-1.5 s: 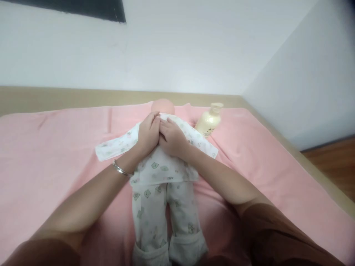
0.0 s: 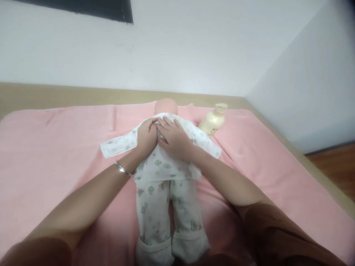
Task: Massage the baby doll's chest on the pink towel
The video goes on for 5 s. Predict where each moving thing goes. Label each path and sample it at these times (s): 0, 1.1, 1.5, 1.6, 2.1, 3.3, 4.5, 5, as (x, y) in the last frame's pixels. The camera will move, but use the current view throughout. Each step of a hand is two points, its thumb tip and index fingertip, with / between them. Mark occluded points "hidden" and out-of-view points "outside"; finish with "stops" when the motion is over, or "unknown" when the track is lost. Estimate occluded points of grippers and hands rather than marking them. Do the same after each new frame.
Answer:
left hand: (154, 126)/(160, 121) (154, 127)/(161, 122) (163, 130)/(163, 121) (164, 132)/(167, 123) (164, 130)/(165, 128) (162, 126)/(162, 122) stops
right hand: (160, 137)/(156, 124) (160, 141)/(156, 127) (169, 125)/(173, 114) (169, 126)/(173, 116) (170, 126)/(172, 123) (169, 127)/(171, 117) (172, 128)/(170, 130) (171, 125)/(172, 121)

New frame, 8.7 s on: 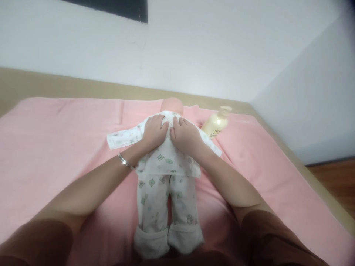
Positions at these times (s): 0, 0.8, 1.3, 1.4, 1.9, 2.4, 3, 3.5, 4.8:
left hand: (165, 122)/(167, 122) (165, 122)/(166, 121) (169, 125)/(169, 122) (167, 122)/(167, 123) (168, 126)/(170, 123) (171, 132)/(173, 127) (171, 130)/(172, 122) (165, 122)/(164, 120) (165, 122)/(166, 124)
right hand: (172, 128)/(175, 117) (173, 128)/(175, 117) (174, 126)/(179, 120) (170, 131)/(173, 121) (174, 127)/(177, 121) (177, 124)/(177, 125) (176, 123)/(178, 122) (173, 124)/(177, 116) (172, 130)/(175, 134)

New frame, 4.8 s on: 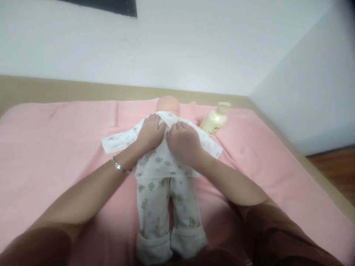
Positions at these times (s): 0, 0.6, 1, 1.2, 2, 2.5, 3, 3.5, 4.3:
left hand: (162, 123)/(163, 124) (165, 125)/(166, 125) (166, 125)/(164, 119) (166, 125)/(163, 118) (166, 125)/(163, 118) (168, 130)/(164, 120) (162, 125)/(162, 123) (161, 122)/(162, 123) (166, 131)/(167, 121)
right hand: (170, 131)/(173, 134) (171, 130)/(175, 138) (175, 121)/(173, 118) (175, 121)/(173, 119) (175, 121)/(173, 121) (175, 122)/(173, 122) (171, 126)/(173, 124) (171, 127)/(174, 125) (171, 124)/(174, 118)

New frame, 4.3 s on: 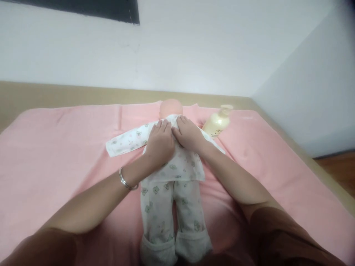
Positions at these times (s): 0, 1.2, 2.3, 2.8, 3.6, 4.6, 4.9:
left hand: (169, 133)/(170, 124) (166, 127)/(166, 122) (168, 131)/(168, 124) (165, 127)/(164, 128) (165, 127)/(162, 125) (166, 130)/(168, 134) (163, 125)/(164, 125)
right hand: (174, 127)/(176, 121) (173, 127)/(175, 119) (173, 127)/(175, 118) (173, 132)/(175, 128) (174, 132)/(177, 133) (172, 131)/(174, 123) (172, 132)/(173, 121)

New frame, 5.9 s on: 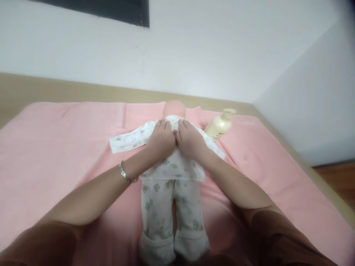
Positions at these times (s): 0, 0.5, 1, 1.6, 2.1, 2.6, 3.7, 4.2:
left hand: (172, 133)/(172, 132) (173, 135)/(173, 129) (171, 135)/(170, 140) (166, 127)/(169, 121) (166, 126)/(169, 122) (166, 125)/(169, 123) (212, 90)/(222, 95) (201, 104)/(204, 105)
right hand: (177, 132)/(178, 122) (179, 128)/(179, 125) (179, 127)/(179, 126) (182, 128)/(177, 115) (176, 129)/(172, 118) (175, 131)/(170, 123) (225, 93)/(225, 88) (220, 103)/(216, 114)

